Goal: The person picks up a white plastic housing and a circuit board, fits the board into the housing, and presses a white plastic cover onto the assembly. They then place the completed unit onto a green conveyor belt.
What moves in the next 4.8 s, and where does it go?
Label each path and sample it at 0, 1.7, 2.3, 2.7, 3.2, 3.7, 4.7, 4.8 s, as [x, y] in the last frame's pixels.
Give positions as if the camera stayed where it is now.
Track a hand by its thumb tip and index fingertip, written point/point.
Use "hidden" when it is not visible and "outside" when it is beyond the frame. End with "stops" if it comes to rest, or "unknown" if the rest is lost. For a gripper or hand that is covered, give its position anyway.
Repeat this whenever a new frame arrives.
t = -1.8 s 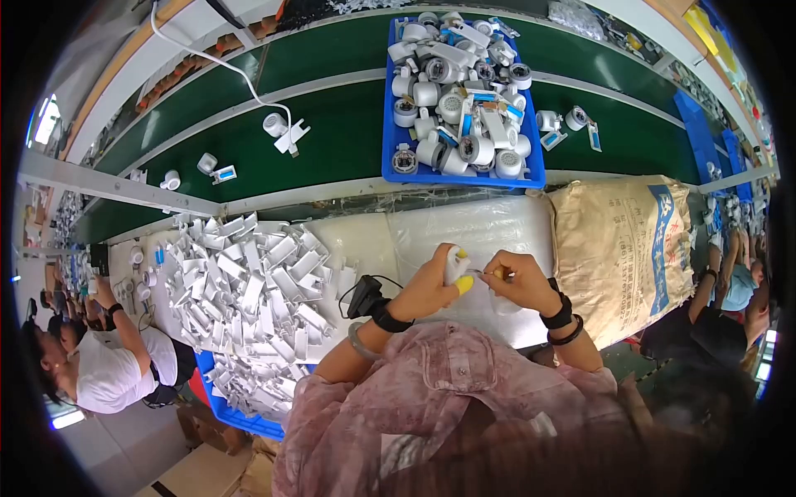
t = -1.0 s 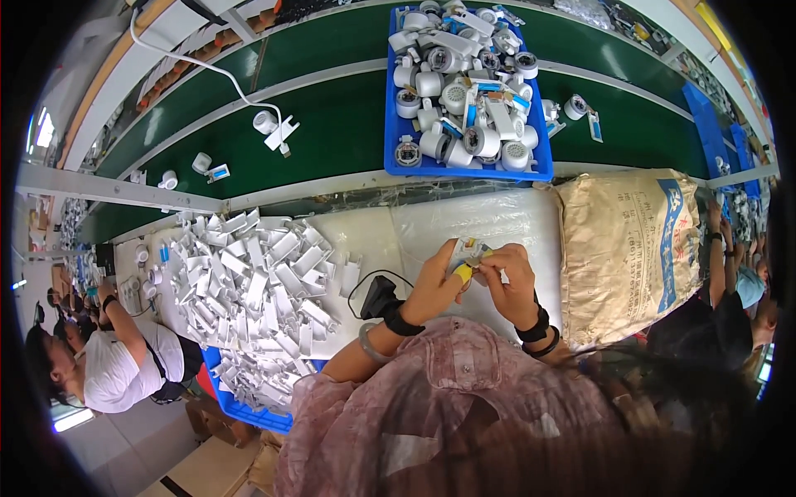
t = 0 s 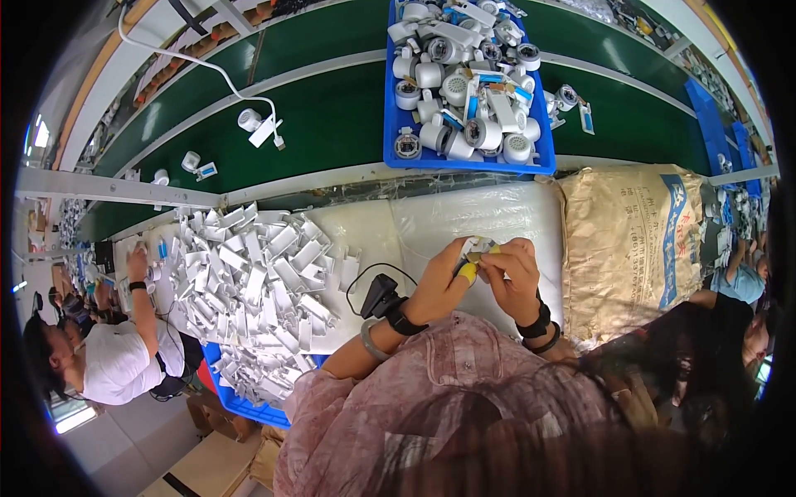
white mini fan assembly: [476, 251] [478, 240] [349, 110] [273, 131] stops
white mini fan assembly: [575, 106] [575, 106] [560, 107] [571, 119] [490, 226] [491, 269] [482, 258] [484, 257]
left hand: [463, 271]/[478, 240] [457, 258]/[471, 241] [319, 171]/[298, 154] [381, 223]/[383, 200] [484, 256]/[485, 246] [476, 273]/[479, 275] [467, 260]/[472, 252] [467, 265]/[471, 255]
right hand: [484, 264]/[485, 258] [475, 262]/[476, 257] [556, 134]/[564, 130] [572, 125]/[577, 133] [502, 240]/[497, 241] [501, 250]/[481, 253] [500, 258]/[502, 252] [495, 263]/[497, 257]

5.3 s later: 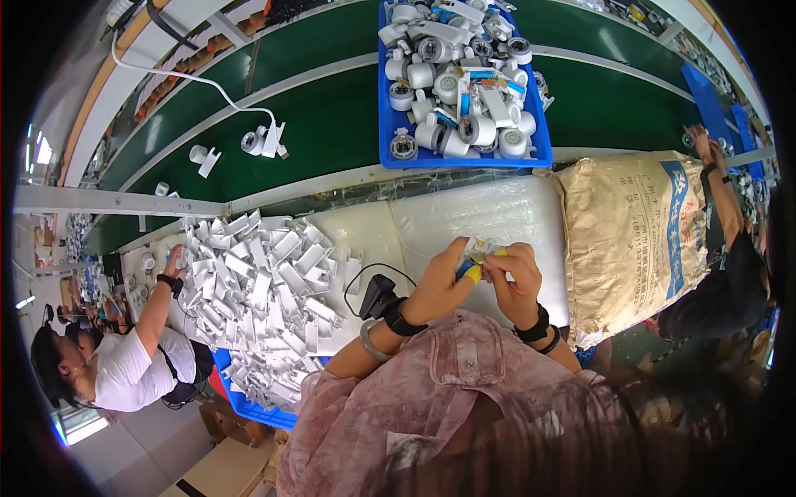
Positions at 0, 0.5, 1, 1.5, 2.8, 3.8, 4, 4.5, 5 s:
white mini fan assembly: [478, 253] [483, 254] [481, 255] [466, 251] [271, 130] stops
white mini fan assembly: [544, 92] [544, 92] [544, 92] [544, 92] [544, 94] [496, 234] [476, 275] [456, 278] [455, 267]
left hand: [470, 273]/[476, 249] [472, 276]/[479, 252] [475, 268]/[483, 249] [457, 255]/[466, 246] [415, 231]/[420, 221] [463, 261]/[460, 237] [453, 265]/[450, 241] [447, 276]/[451, 251] [445, 250]/[455, 250]
right hand: [490, 263]/[492, 259] [490, 264]/[493, 259] [489, 268]/[490, 263] [477, 260]/[478, 254] [537, 97]/[546, 82] [553, 222]/[520, 208] [509, 261]/[483, 265] [466, 298]/[466, 295] [481, 268]/[485, 262]

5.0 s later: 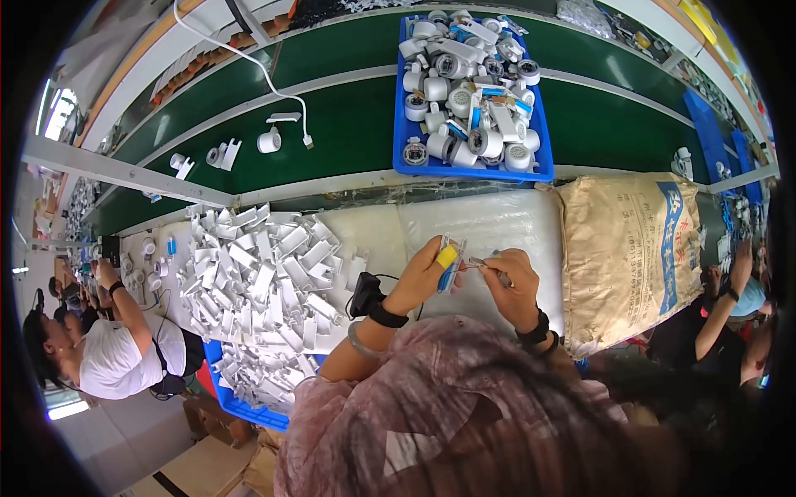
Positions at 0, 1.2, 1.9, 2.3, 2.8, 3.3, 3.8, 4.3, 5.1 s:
white mini fan assembly: [461, 263] [476, 258] [472, 255] [472, 255] [474, 261] [476, 255] [474, 259] [472, 256] [480, 258]
left hand: [451, 251]/[460, 253] [466, 279]/[475, 261] [465, 277]/[475, 261] [467, 281]/[475, 258] [469, 286]/[476, 270] [468, 287]/[476, 266] [470, 284]/[475, 272] [465, 287]/[474, 274] [457, 290]/[467, 271]
right hand: [484, 270]/[488, 264] [481, 275]/[482, 268] [484, 276]/[483, 271] [483, 279]/[482, 274] [481, 284]/[483, 280] [481, 285]/[481, 281] [481, 285]/[480, 282] [478, 288]/[477, 286] [472, 288]/[473, 283]

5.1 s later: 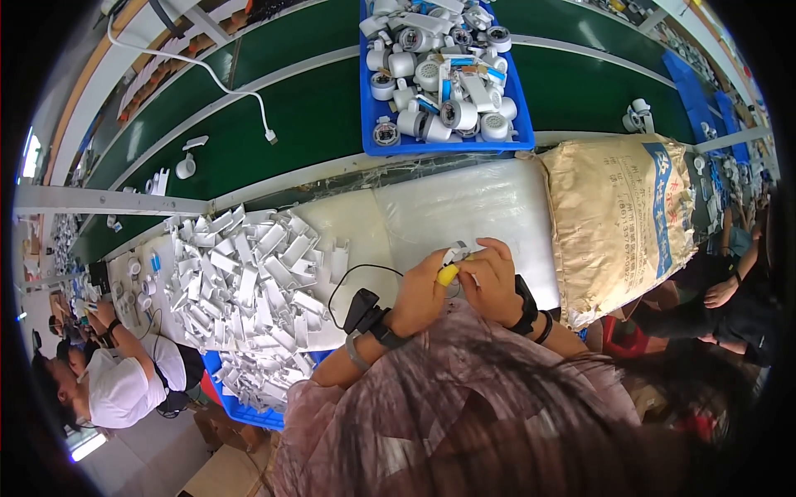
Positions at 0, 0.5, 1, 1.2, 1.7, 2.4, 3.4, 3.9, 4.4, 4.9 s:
white mini fan assembly: [456, 253] [353, 197] [222, 121] stops
white mini fan assembly: [469, 104] [469, 104] [465, 99] [459, 116] [472, 233] [449, 246] [453, 245] [458, 246] [460, 247] [455, 252]
left hand: [443, 273]/[452, 252] [337, 192]/[346, 182] [374, 228]/[380, 213] [390, 235]/[397, 225] [433, 242]/[425, 210] [439, 254]/[443, 238] [445, 262]/[457, 238] [448, 264]/[459, 242] [452, 265]/[459, 242] [443, 258]/[456, 254]
right hand: [459, 269]/[460, 265] [472, 218]/[476, 204] [443, 99]/[465, 88] [453, 106]/[465, 108] [472, 209]/[464, 231] [465, 256]/[467, 253] [471, 254]/[472, 249] [470, 255]/[471, 250] [471, 258]/[470, 252] [467, 260]/[476, 227]

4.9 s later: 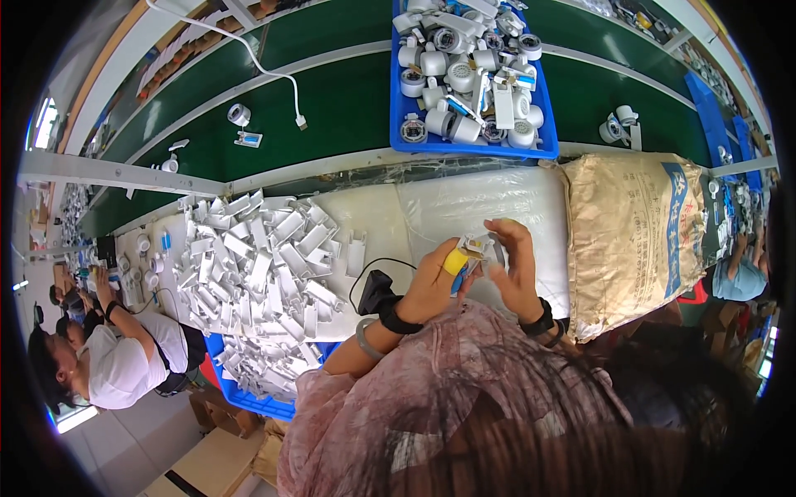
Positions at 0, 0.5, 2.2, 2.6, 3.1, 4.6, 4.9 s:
white mini fan assembly: [479, 252] [478, 242] [482, 257] [482, 255] [478, 254] [285, 141] [285, 141]
white mini fan assembly: [612, 130] [612, 130] [612, 130] [612, 130] [612, 130] [563, 116] [562, 121]
left hand: [464, 257]/[476, 255] [447, 248]/[452, 238] [453, 265]/[457, 253] [451, 263]/[457, 253] [450, 262]/[455, 253] [409, 234]/[416, 226] [428, 235]/[436, 228]
right hand: [487, 262]/[498, 230] [483, 259]/[502, 212] [486, 277]/[507, 227] [486, 275]/[506, 224] [483, 274]/[503, 224] [566, 119]/[567, 106] [552, 111]/[561, 116]

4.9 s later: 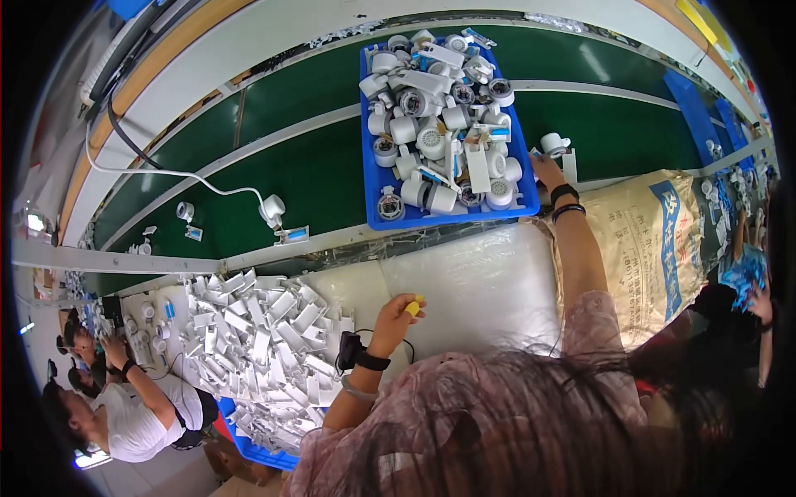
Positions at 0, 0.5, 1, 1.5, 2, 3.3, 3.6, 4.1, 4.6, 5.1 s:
white mini fan assembly: [537, 163] [551, 167] [446, 320] [430, 325] [433, 330] [440, 339] [443, 339] [434, 332] [298, 222] [257, 167]
white mini fan assembly: [562, 155] [562, 155] [562, 155] [562, 155] [562, 155] [562, 155] [562, 155] [562, 155] [562, 155] [544, 154]
left hand: [412, 307]/[419, 299] [417, 313]/[423, 305] [441, 312]/[430, 275] [429, 319]/[434, 309] [434, 325]/[440, 313] [447, 347]/[449, 322] [447, 338]/[453, 321] [433, 330]/[444, 324] [313, 262]/[303, 250] [383, 298]/[388, 282]
right hand: [526, 152]/[537, 155] [554, 145]/[558, 148] [464, 307]/[460, 312] [460, 314]/[459, 309] [463, 323]/[462, 316] [462, 328]/[461, 325] [462, 332]/[461, 331] [452, 331]/[450, 328] [541, 173]/[550, 167] [554, 150]/[560, 157]

